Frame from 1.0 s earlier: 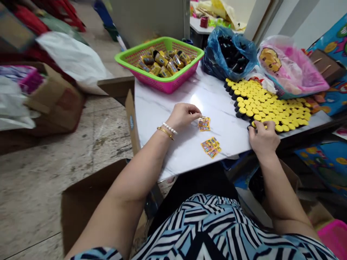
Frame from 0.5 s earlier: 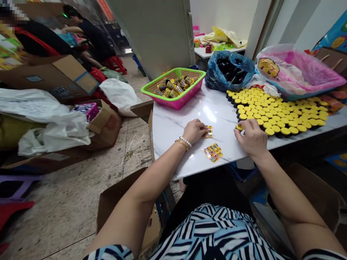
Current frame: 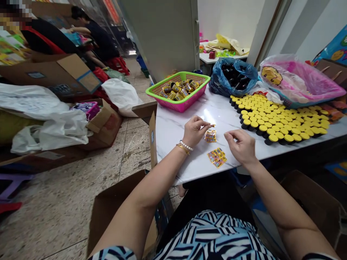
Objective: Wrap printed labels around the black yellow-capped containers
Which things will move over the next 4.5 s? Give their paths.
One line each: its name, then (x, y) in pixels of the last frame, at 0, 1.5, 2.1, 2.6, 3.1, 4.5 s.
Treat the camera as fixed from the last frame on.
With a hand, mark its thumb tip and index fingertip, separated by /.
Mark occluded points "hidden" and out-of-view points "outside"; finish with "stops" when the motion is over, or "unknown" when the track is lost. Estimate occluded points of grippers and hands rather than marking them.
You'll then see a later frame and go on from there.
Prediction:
black container with yellow cap: hidden (236, 134) (236, 134) (236, 134) (236, 134) (201, 119)
yellow printed label sleeve: (210, 126) (200, 116) (199, 117) (200, 115) (197, 115) (198, 120)
left hand: (211, 126)/(210, 125) (200, 116)/(198, 116) (195, 113)/(192, 114) (196, 114)/(194, 114) (200, 117)/(200, 117) (198, 114)/(197, 118)
right hand: (226, 134)/(225, 135) (202, 114)/(204, 123) (203, 117)/(203, 118) (202, 115)/(203, 119) (199, 118)/(200, 121) (208, 121)/(206, 115)

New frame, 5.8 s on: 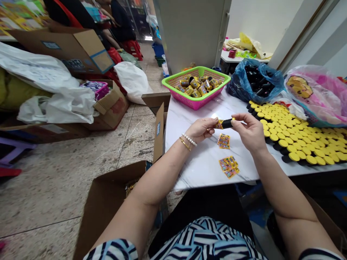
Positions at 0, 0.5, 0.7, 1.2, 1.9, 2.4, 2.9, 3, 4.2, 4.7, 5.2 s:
black container with yellow cap: (227, 123) (230, 124) (231, 122) (217, 119) (219, 127) (221, 124) (218, 130) (219, 128) (219, 127) (217, 122) (218, 124)
yellow printed label sleeve: (220, 124) (220, 123) (223, 122) (215, 118) (218, 127) (220, 122) (216, 128) (218, 127) (218, 125) (216, 120) (217, 122)
left hand: (221, 119)/(219, 123) (220, 118)/(218, 121) (219, 117)/(216, 115) (223, 122)/(221, 116) (222, 119)/(219, 124) (222, 118)/(221, 126) (225, 126)/(223, 130) (221, 120)/(221, 126) (220, 118)/(219, 125) (218, 122)/(219, 117) (221, 121)/(220, 124)
right hand: (232, 121)/(232, 117) (232, 125)/(235, 120) (233, 125)/(237, 119) (224, 123)/(223, 114) (221, 129)/(220, 120) (224, 128)/(225, 124) (223, 129)/(221, 124) (223, 129)/(221, 119) (221, 130)/(222, 125) (221, 125)/(220, 116) (221, 127)/(222, 122)

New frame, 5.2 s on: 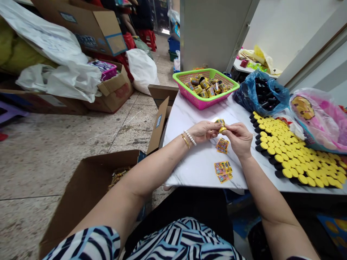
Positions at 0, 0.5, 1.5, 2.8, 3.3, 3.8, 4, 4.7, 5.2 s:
black container with yellow cap: (221, 127) (219, 127) (219, 125) (213, 114) (219, 119) (211, 118) hidden hidden hidden
yellow printed label sleeve: (220, 125) (218, 125) (218, 122) (212, 113) (219, 116) (211, 117) hidden hidden hidden
left hand: (225, 125)/(222, 127) (225, 125)/(221, 127) (223, 122)/(220, 125) (215, 113)/(217, 115) (221, 117)/(219, 120) (219, 116)/(220, 123) (214, 108)/(215, 119) (226, 147)/(226, 142) (225, 143)/(226, 141)
right hand: (223, 131)/(225, 126) (224, 130)/(223, 129) (221, 129)/(222, 122) (217, 117)/(220, 109) (219, 125)/(219, 117) (213, 122)/(213, 119) (216, 96)/(218, 88) (297, 176)/(300, 172) (266, 163)/(269, 161)

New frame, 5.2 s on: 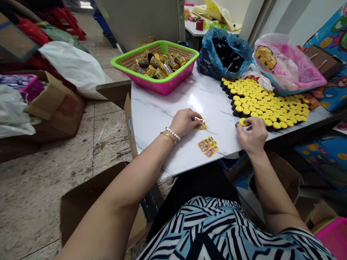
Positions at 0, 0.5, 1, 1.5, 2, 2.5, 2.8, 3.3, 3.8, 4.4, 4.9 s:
black container with yellow cap: (242, 123) (220, 118) (220, 118) (219, 118) (219, 118) (219, 118) (219, 118) (195, 73) (186, 85) (186, 90) (185, 91)
yellow printed label sleeve: (201, 123) (200, 122) (194, 105) (186, 95) (184, 93) (179, 94) (174, 95) (178, 93) (176, 94) stops
left hand: (200, 120)/(201, 119) (199, 120)/(200, 119) (192, 103)/(192, 104) (163, 83)/(169, 92) (183, 94)/(181, 93) (180, 94)/(179, 97) (175, 92)/(175, 94) (173, 92)/(172, 94) (173, 91)/(172, 94) (174, 92)/(172, 97) (175, 91)/(174, 95)
right hand: (242, 124)/(244, 121) (222, 122)/(223, 113) (199, 105)/(199, 112) (185, 85)/(184, 96) (184, 92)/(184, 102) (181, 99)/(182, 105) (209, 116)/(208, 104) (202, 76)/(199, 73) (192, 85)/(192, 80) (190, 89)/(192, 86) (189, 90)/(191, 88)

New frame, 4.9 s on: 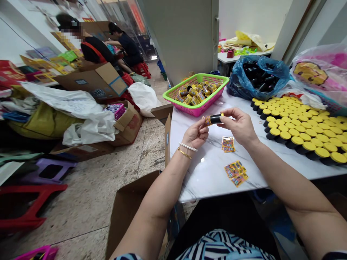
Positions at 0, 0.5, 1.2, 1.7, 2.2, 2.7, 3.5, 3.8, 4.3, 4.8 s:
black container with yellow cap: (216, 118) (217, 120) (209, 124) (212, 123) (207, 127) (205, 129) (207, 124) stops
yellow printed label sleeve: (208, 121) (210, 121) (208, 123) (211, 122) (206, 126) (205, 129) (207, 122) (207, 124) stops
left hand: (207, 116)/(206, 119) (208, 116)/(206, 119) (213, 124)/(211, 119) (212, 117)/(212, 119) (212, 120)/(211, 124) (209, 118)/(210, 125) (208, 118)/(210, 126) (210, 117)/(212, 128) (211, 119)/(213, 127) (211, 119)/(212, 131)
right hand: (220, 117)/(222, 115) (219, 119)/(223, 115) (216, 128)/(214, 120) (216, 128)/(215, 119) (214, 130)/(213, 125) (212, 131)/(212, 125) (213, 129)/(213, 122) (213, 127)/(214, 122) (215, 126)/(214, 122) (214, 129)/(213, 119)

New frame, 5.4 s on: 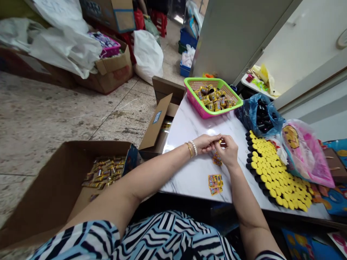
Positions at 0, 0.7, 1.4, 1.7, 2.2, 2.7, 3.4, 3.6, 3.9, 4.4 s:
yellow printed label sleeve: hidden (224, 159) (224, 158) (228, 152) (237, 159) (240, 156) (237, 158) (238, 160) (235, 159) (228, 151)
left hand: (223, 134)/(216, 145) (226, 141)/(219, 143) (221, 160)/(221, 161) (225, 149)/(224, 149) (234, 161)/(235, 160) (232, 153)/(229, 151) (235, 157)/(235, 152) (234, 158)/(233, 156) (232, 160)/(230, 158) (228, 146)/(222, 146)
right hand: (217, 143)/(217, 138) (253, 144)/(253, 145) (253, 167)/(255, 165) (253, 168)/(254, 165) (240, 164)/(233, 166) (238, 156)/(233, 157) (235, 160)/(228, 161) (234, 160)/(228, 164) (233, 160)/(228, 166) (221, 159)/(223, 153)

